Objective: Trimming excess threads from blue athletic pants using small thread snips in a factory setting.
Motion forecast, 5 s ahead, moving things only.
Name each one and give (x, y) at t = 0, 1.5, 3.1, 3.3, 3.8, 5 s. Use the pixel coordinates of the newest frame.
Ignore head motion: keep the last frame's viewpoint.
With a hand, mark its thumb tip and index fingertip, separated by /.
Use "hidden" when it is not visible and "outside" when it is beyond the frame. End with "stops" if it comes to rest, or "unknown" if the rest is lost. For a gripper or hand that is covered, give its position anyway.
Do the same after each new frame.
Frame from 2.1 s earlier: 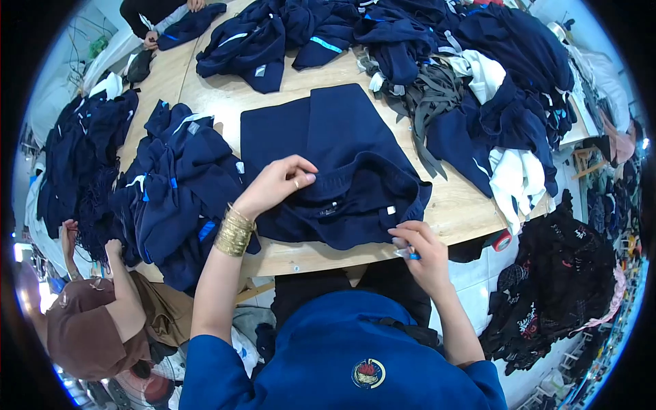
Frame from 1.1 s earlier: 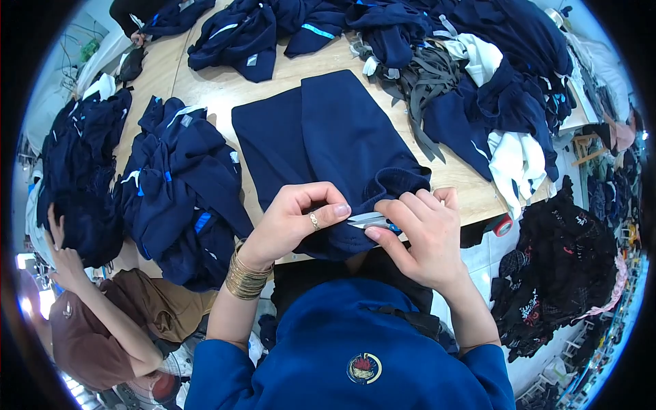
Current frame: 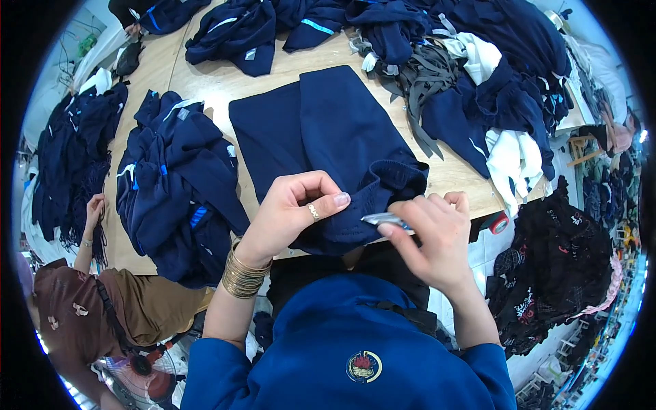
navy athletic pants: (326, 156) (325, 160) (325, 161) (326, 161) (325, 161) (355, 183)
blue-handled thread snips: (387, 220) (392, 232) (428, 205) (434, 209) (431, 198) (495, 147)
left hand: (345, 199)/(339, 207) (350, 226)/(357, 216) (322, 239)/(339, 230) (321, 234)/(343, 227) (353, 187)/(370, 160) (295, 141)/(292, 149)
right hand: (388, 228)/(397, 215) (383, 237)/(389, 220) (407, 204)/(411, 203) (412, 208)/(418, 207) (408, 203)/(415, 203) (460, 156)/(464, 146)

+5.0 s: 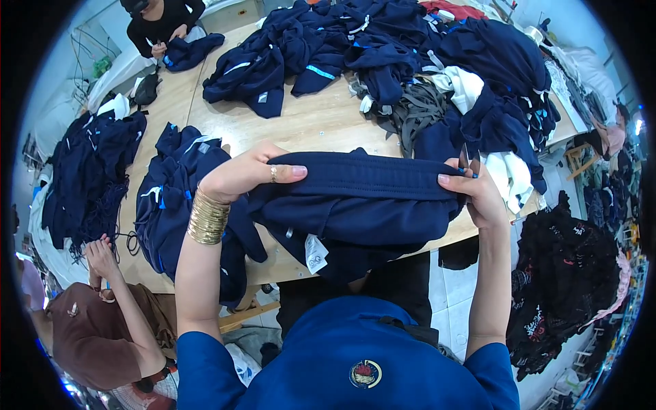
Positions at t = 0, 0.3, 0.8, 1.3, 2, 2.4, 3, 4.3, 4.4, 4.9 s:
navy athletic pants: (354, 205) (354, 211) (333, 217) (324, 217) (326, 205) (330, 211) (348, 207) hidden hidden hidden
blue-handled thread snips: (469, 166) (468, 178) (425, 165) (369, 221) (419, 226) (415, 223) (451, 222) (395, 177) (389, 175) (380, 179)
left hand: (305, 171)/(302, 179) (307, 182)/(302, 191) (298, 150)/(305, 151) (311, 238)/(322, 268) (276, 228)/(303, 212) (290, 239)/(307, 230) (400, 261)/(404, 220) (330, 164)/(334, 161) (330, 142)/(331, 137) (250, 97)/(244, 95)
right hand: (440, 177)/(444, 170) (436, 189)/(438, 179) (400, 170)/(400, 165) (360, 220)/(370, 221) (417, 216)/(421, 229) (399, 227)/(405, 229) (440, 215)/(429, 203) (402, 181)/(399, 168) (397, 178)/(393, 163) (389, 181)/(386, 165)

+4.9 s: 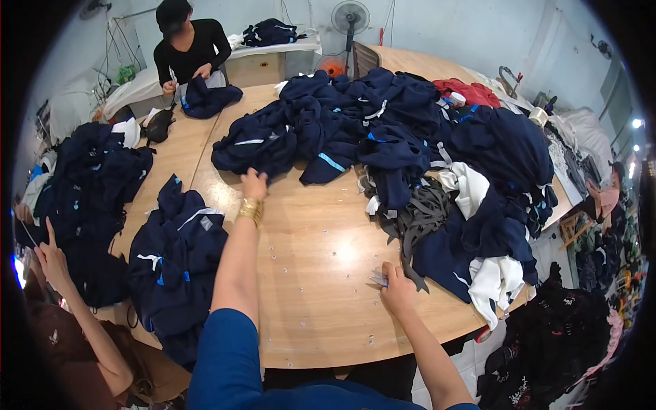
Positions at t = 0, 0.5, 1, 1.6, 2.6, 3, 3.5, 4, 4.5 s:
blue-handled thread snips: (380, 280) (402, 274) (473, 312) (423, 317) (453, 302) (405, 296) (467, 259) (470, 270) (444, 300)
navy athletic pants with light blue stripe: (256, 143) (290, 155) (346, 288) (355, 277) (346, 288) (350, 292) (344, 292) (352, 309) (366, 322)
left hand: (265, 172)/(259, 169) outside (274, 224)/(262, 207) (365, 336)/(372, 322) (263, 291)/(267, 284) (359, 328)/(361, 299) (263, 278)/(269, 272) (278, 307)/(280, 301) (343, 358)/(351, 348)
right hand: (388, 283)/(388, 267) (395, 271)/(394, 265) (468, 306)/(466, 303) (426, 322)/(431, 309) (441, 316)/(441, 312) (411, 307)/(408, 298) (459, 279)/(458, 279) (460, 296)/(456, 294) (429, 324)/(426, 311)

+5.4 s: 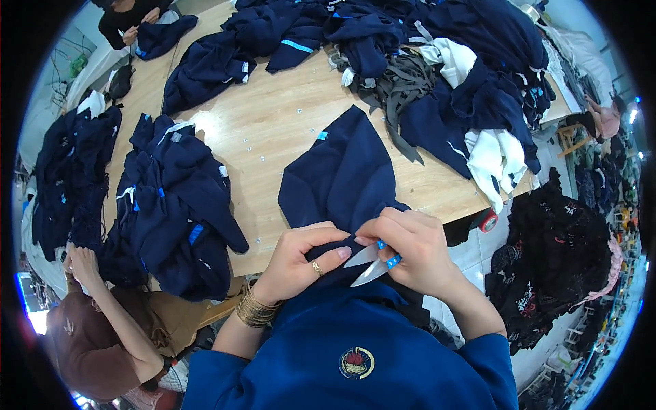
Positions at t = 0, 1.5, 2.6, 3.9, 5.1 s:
blue-handled thread snips: (375, 261) (388, 232) (423, 225) (373, 240) (370, 243)
left hand: (346, 253)/(350, 241) (339, 244)/(348, 236) (335, 245)/(344, 241) (336, 239)/(342, 245) (336, 237)/(337, 248)
right hand: (383, 241)/(370, 234) (383, 243)/(393, 220) (399, 222)/(403, 216) (370, 249)/(383, 229) (368, 251)/(382, 234)

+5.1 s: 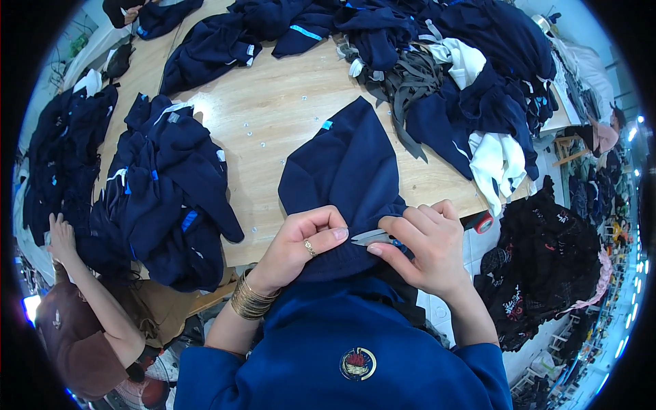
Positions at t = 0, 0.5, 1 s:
blue-handled thread snips: (377, 238) (400, 221) (432, 209)
right hand: (375, 246)/(390, 230) (380, 242)/(395, 220) (397, 209)/(400, 199)

